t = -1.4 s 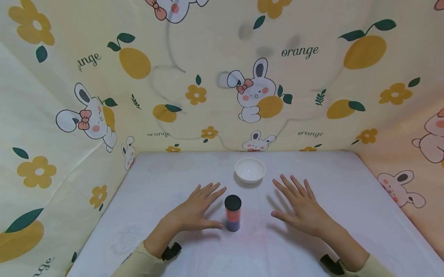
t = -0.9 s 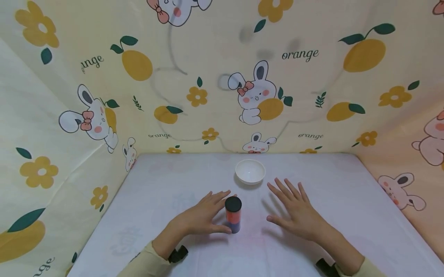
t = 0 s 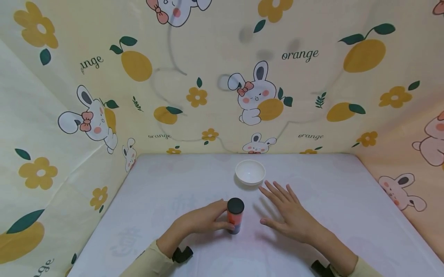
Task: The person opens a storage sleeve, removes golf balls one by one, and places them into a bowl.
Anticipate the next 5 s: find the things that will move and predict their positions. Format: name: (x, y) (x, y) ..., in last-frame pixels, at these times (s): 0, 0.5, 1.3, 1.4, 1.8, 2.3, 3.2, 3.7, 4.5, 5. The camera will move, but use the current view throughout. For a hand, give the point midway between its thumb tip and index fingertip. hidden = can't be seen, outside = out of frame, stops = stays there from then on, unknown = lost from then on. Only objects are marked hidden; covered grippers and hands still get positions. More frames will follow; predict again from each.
black round cap: (236, 205) (238, 208) (246, 225) (247, 225) (251, 225) (253, 225) (255, 221) (254, 219) (256, 224) (256, 222)
orange golf ball: (235, 215) (236, 217) (238, 225) (238, 225) (242, 226) (243, 225) (246, 221) (245, 219) (246, 224) (247, 222)
orange golf ball: (234, 221) (233, 221) (226, 226) (226, 227) (228, 227) (230, 225) (232, 221) stops
blue golf ball: (234, 229) (227, 228) (216, 226) (215, 227) (217, 228) (218, 226) (221, 221) stops
left hand: (241, 221) (242, 221) (234, 230) (234, 232) (236, 231) (238, 229) stops
right hand: (264, 204) (261, 212) (256, 231) (256, 231) (256, 229) (257, 226) (258, 221) (258, 220) (261, 226) (260, 224)

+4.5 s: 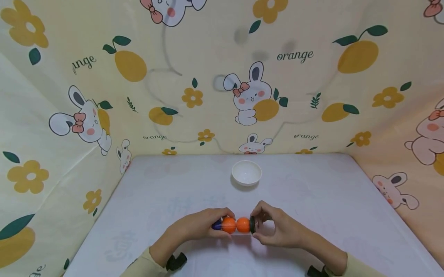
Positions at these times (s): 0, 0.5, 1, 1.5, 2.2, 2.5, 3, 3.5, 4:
clear plastic storage sleeve: (232, 225) (232, 224) (231, 224) (233, 223) (230, 218) (229, 213) (228, 206) (228, 201) (228, 200)
black round cap: (253, 225) (253, 222) (252, 223) (254, 222) (260, 218) (261, 215) (263, 223) (268, 226) (267, 227)
orange golf ball: (243, 225) (244, 223) (242, 223) (244, 223) (241, 217) (240, 212) (239, 205) (237, 199) (238, 198)
orange golf ball: (229, 225) (229, 224) (228, 224) (230, 223) (227, 218) (226, 213) (226, 207) (225, 202) (225, 200)
blue golf ball: (217, 225) (218, 225) (217, 224) (219, 224) (216, 219) (215, 215) (215, 209) (214, 205) (214, 202)
left hand: (237, 229) (237, 227) (236, 227) (237, 226) (234, 221) (234, 217) (234, 210) (234, 204) (233, 203)
right hand: (257, 227) (256, 225) (256, 225) (258, 224) (262, 220) (264, 216) (265, 224) (271, 227) (268, 218)

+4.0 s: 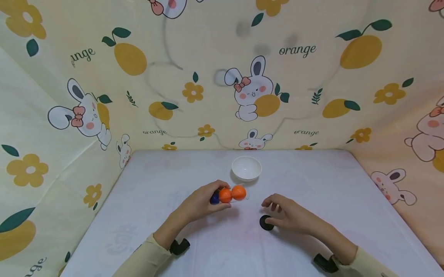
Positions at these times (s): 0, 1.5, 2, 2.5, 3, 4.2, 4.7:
orange golf ball: (239, 193) (241, 199) (240, 199) (247, 199) (252, 200) (257, 184) (260, 174)
orange golf ball: (225, 195) (227, 199) (226, 199) (230, 199) (237, 199) (225, 197) (226, 199)
right hand: (268, 213) (252, 199) (249, 200) (250, 200) (254, 201) (258, 184) (261, 174)

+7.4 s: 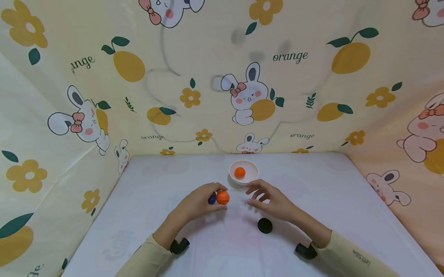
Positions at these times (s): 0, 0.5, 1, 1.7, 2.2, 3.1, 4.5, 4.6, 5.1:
orange golf ball: (223, 198) (224, 197) (223, 196) (230, 196) (244, 196) (248, 192) (251, 172) (251, 172) (248, 177)
blue golf ball: (212, 199) (213, 198) (212, 197) (216, 196) (230, 196) (220, 195) (212, 197) stops
right hand: (251, 194) (247, 197) (246, 197) (245, 196) (245, 197) (250, 193) (253, 173) (253, 172) (257, 170)

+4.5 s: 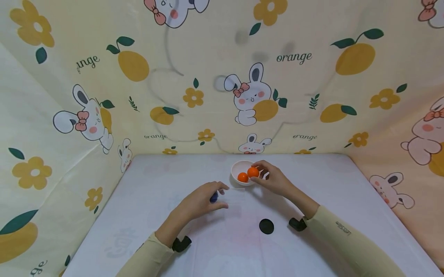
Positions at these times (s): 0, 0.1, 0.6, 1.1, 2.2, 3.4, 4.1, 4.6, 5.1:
blue golf ball: (214, 197) (214, 197) (214, 197) (214, 197) (215, 197) (245, 196) (247, 196) (249, 186) (248, 177)
right hand: (255, 173) (256, 173) (259, 170) (259, 182) (249, 197) (249, 197) (250, 197) (254, 188) (252, 179)

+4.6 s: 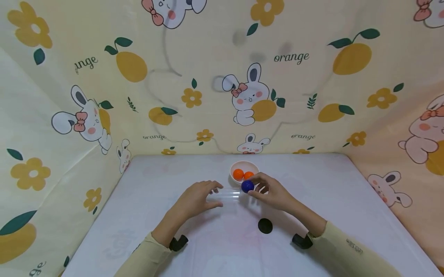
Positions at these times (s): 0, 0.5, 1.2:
blue golf ball: (248, 186) (247, 177) (241, 179)
right hand: (253, 188) (251, 178) (250, 177)

